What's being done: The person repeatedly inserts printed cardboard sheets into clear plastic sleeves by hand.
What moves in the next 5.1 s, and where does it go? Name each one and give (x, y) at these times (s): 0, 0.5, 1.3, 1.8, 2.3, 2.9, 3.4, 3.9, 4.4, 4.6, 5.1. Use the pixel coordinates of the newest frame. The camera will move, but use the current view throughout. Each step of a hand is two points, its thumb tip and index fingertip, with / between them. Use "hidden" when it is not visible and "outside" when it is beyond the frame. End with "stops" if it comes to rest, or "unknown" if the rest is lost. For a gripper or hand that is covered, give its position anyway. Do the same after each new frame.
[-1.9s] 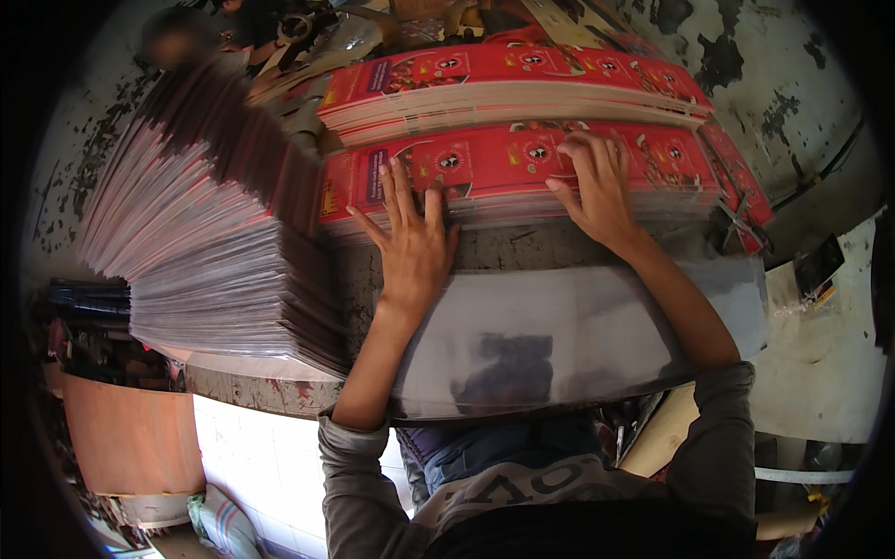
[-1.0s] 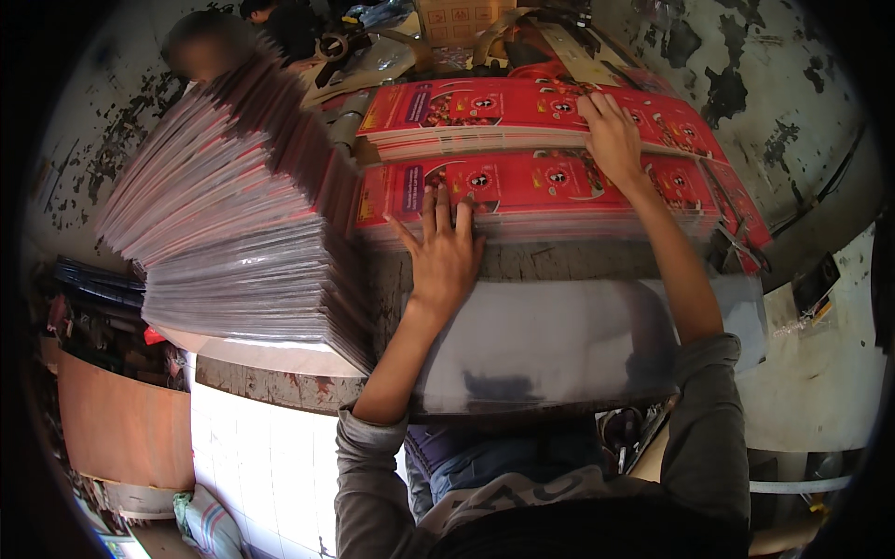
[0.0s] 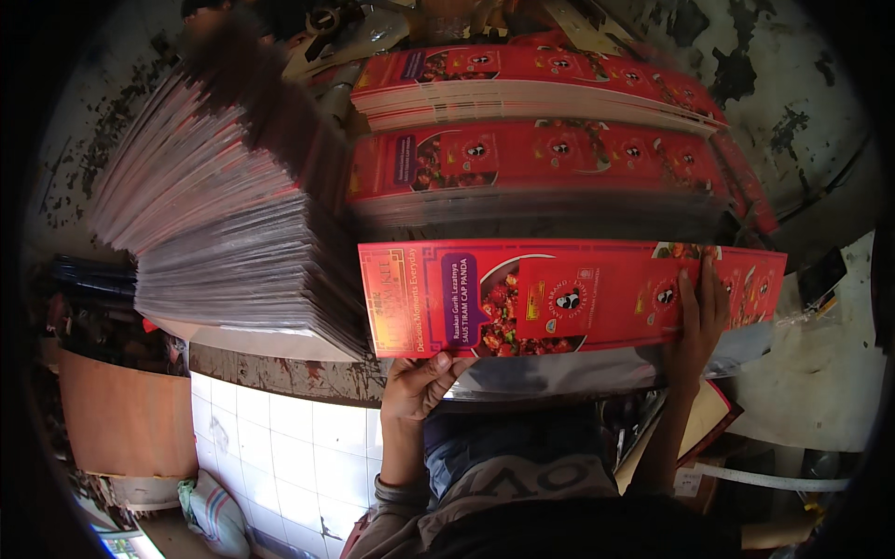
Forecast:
red printed cardboard sheet: (594, 295) (584, 293) (584, 292) (580, 286) (615, 212) (632, 73) outside (450, 89) (599, 189) (613, 195) (609, 196)
clear plastic sleeve: (573, 370) (573, 370) (573, 370) (573, 370) (573, 370) (573, 337) (575, 338) (560, 337) (575, 307) (577, 300) (582, 292)
left hand: (442, 358)/(446, 319) (440, 363)/(440, 321) (440, 363)/(438, 318) (421, 345)/(426, 312) (453, 314)/(447, 262) (463, 294)/(462, 283) (444, 294)/(459, 287) (442, 277)/(438, 273) (450, 243)/(428, 231) (465, 253)/(422, 230) (433, 244)/(401, 209)
right hand: (658, 309)/(682, 269) (665, 305)/(679, 264) (662, 305)/(681, 260) (644, 331)/(678, 261) (705, 252)/(732, 195) (649, 42)/(642, 55) outside (465, 60)/(481, 53) (664, 197)/(666, 173) (671, 201)/(674, 184) (664, 197)/(675, 194)

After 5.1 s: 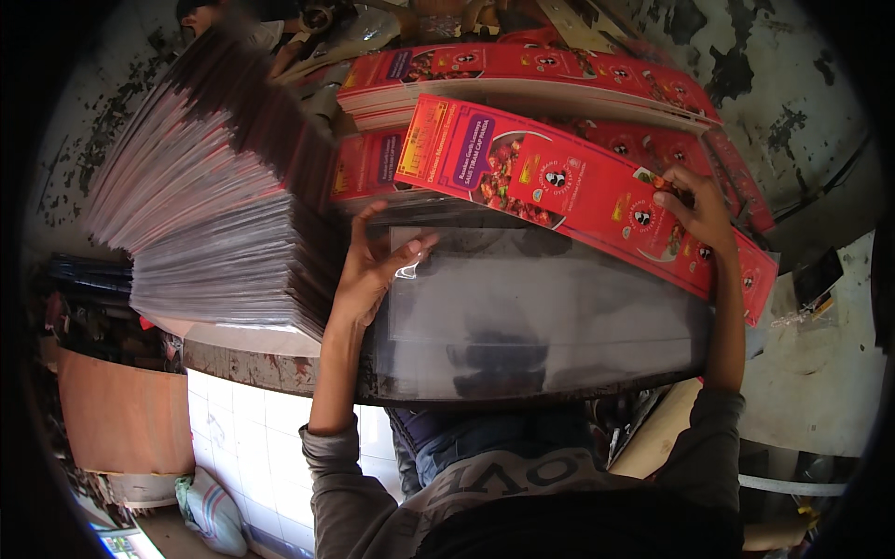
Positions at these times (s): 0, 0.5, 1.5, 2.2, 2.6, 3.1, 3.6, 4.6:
red printed cardboard sheet: (598, 193) (588, 199) (564, 222) (588, 201) (586, 194) (592, 193) (590, 191) (606, 203)
clear plastic sleeve: (566, 291) (567, 278) (558, 291) (564, 279) (560, 282) (566, 283) (562, 280) (558, 262)
left hand: (419, 241)/(388, 206) (402, 223)/(419, 219) (408, 224)/(420, 237) (405, 228)/(417, 214) (407, 228)/(431, 227) (412, 228)/(438, 225) (412, 226)/(436, 222) (378, 215)/(412, 208)
right hand: (655, 194)/(668, 191) (646, 198)/(657, 189) (496, 182)/(522, 159) (531, 170)/(549, 135) (519, 184)/(533, 131) (531, 183)/(532, 124) (531, 186)/(532, 123) (549, 208)/(559, 162)

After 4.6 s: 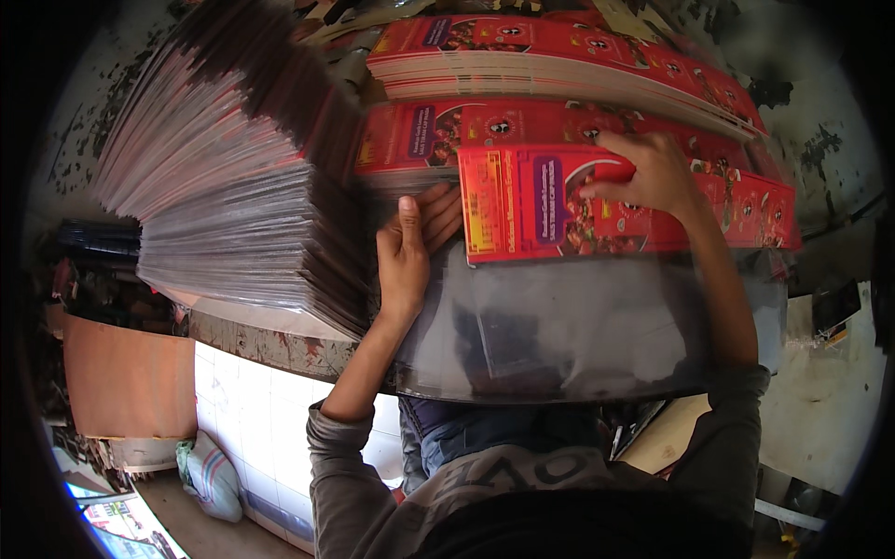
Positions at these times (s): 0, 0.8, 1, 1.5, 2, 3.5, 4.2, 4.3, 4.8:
red printed cardboard sheet: (643, 204) (660, 183) (653, 181) (647, 201) (644, 222) (599, 295) (598, 299) (598, 302) (597, 169)
clear plastic sleeve: (594, 266) (626, 279) (626, 279) (623, 280) (627, 283) (598, 299) (598, 300) (598, 302) (597, 166)
left hand: (403, 196)/(439, 190) (466, 240)/(486, 234) (467, 240)/(486, 235) (464, 237)/(481, 233) (450, 232)/(474, 241) (478, 284)/(469, 229) (458, 239)/(445, 232) (459, 237)/(444, 231) (438, 131)/(411, 99)
right hand: (584, 203)/(598, 155) (568, 156)/(612, 120) (570, 157)/(610, 117) (564, 171)/(597, 130) (553, 197)/(594, 165) (667, 289)/(695, 251) (684, 263)/(701, 260) (685, 263)/(702, 261) (684, 132)/(689, 133)

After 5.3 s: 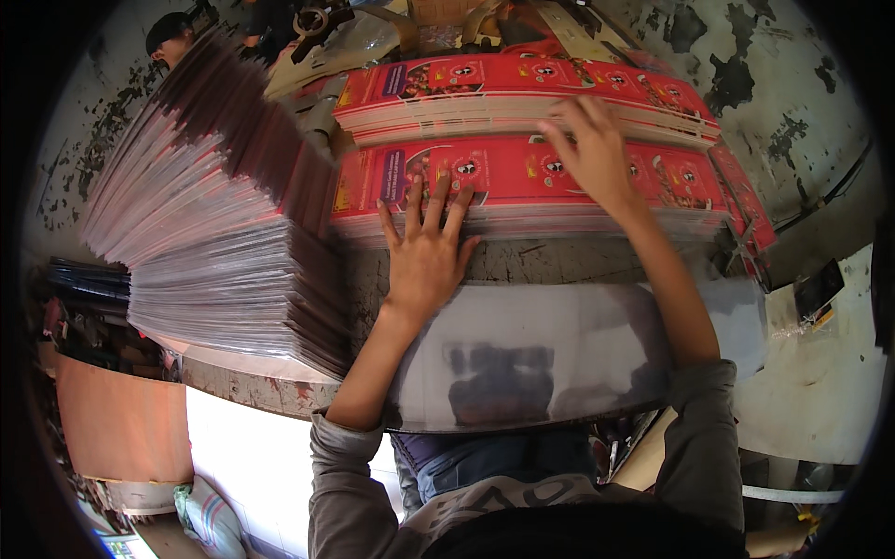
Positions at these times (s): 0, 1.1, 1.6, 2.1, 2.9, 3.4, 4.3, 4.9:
red printed cardboard sheet: (531, 73) (534, 73) (541, 108) (543, 153) (568, 163) (569, 164) stops
left hand: (474, 239)/(466, 186) (454, 229)/(446, 194) (433, 185)/(406, 165) (381, 184)/(382, 169) (440, 204)/(417, 178) (438, 206)/(416, 181) (442, 207)/(430, 193) (433, 216)/(422, 205)
right hand: (537, 138)/(553, 128) (565, 95)/(571, 74) (592, 147)/(600, 138) (590, 184)/(602, 144) (623, 152)/(649, 129) (623, 152)/(648, 129) (626, 152)/(649, 129) (627, 159)/(649, 135)

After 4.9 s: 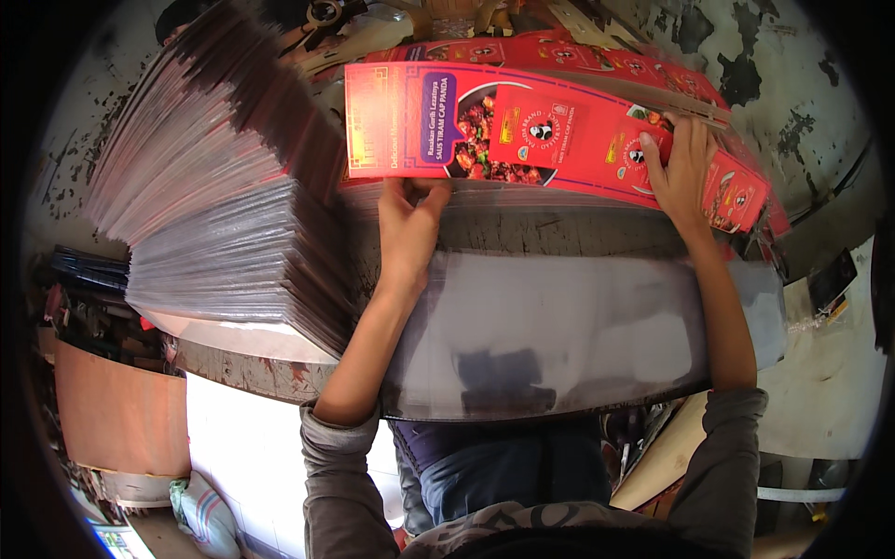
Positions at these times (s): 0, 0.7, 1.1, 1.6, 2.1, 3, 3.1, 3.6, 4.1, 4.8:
red printed cardboard sheet: (585, 140) (583, 138) (587, 138) (587, 138) (585, 142) (584, 113) (600, 90) (670, 26) outside outside
clear plastic sleeve: (573, 333) (573, 333) (573, 333) (573, 333) (573, 333) (573, 333) (573, 333) (594, 323) stops
left hand: (445, 183)/(434, 172) (456, 179)/(428, 154) (457, 182)/(440, 164) (455, 182)/(457, 173) (464, 180)/(459, 169) (454, 197)/(442, 174) (476, 288)/(460, 230) (488, 280)/(476, 253) (471, 272)/(478, 264) (491, 291)/(479, 272)
right hand: (643, 133)/(664, 109) (644, 130)/(665, 107) (644, 130)/(666, 107) (645, 130)/(668, 107) (643, 133)/(667, 112) (651, 119)/(682, 110) (669, 101)/(695, 104) outside/(718, 7) outside outside

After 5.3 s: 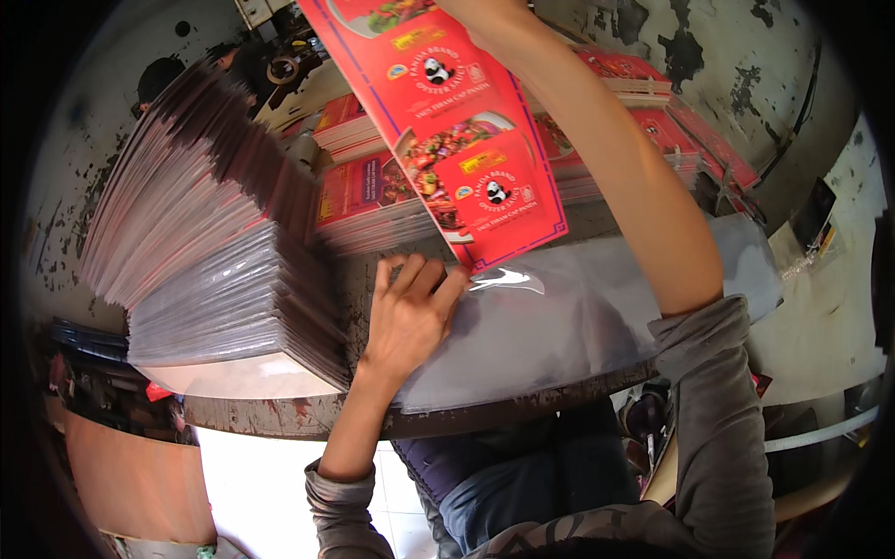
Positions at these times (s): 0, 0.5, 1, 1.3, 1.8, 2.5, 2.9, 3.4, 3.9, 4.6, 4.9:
red printed cardboard sheet: (392, 17) (364, 20) (491, 87) (545, 150) (597, 158) (597, 181) (599, 181) (580, 196) (595, 177) (593, 180) (595, 185)
clear plastic sleeve: (580, 310) (575, 313) (570, 313) (579, 305) (563, 290) (543, 267) (539, 269) (538, 277) (545, 271) (549, 271) (557, 269)
left hand: (456, 289)/(458, 282) (459, 277)/(444, 272) (451, 264)/(433, 271) (401, 252)/(385, 263) (426, 274)/(411, 261) (391, 237)/(378, 230) (391, 233)/(396, 230) (391, 235)/(400, 233) (401, 235)/(411, 236) stops
right hand: outside outside (483, 24)/(511, 34) (602, 128)/(625, 132) (637, 137)/(658, 143) (637, 149)/(656, 145) (639, 151)/(668, 147) (527, 157)/(560, 152) (542, 141)/(563, 123) (543, 156)/(562, 131) (543, 158)/(564, 134)

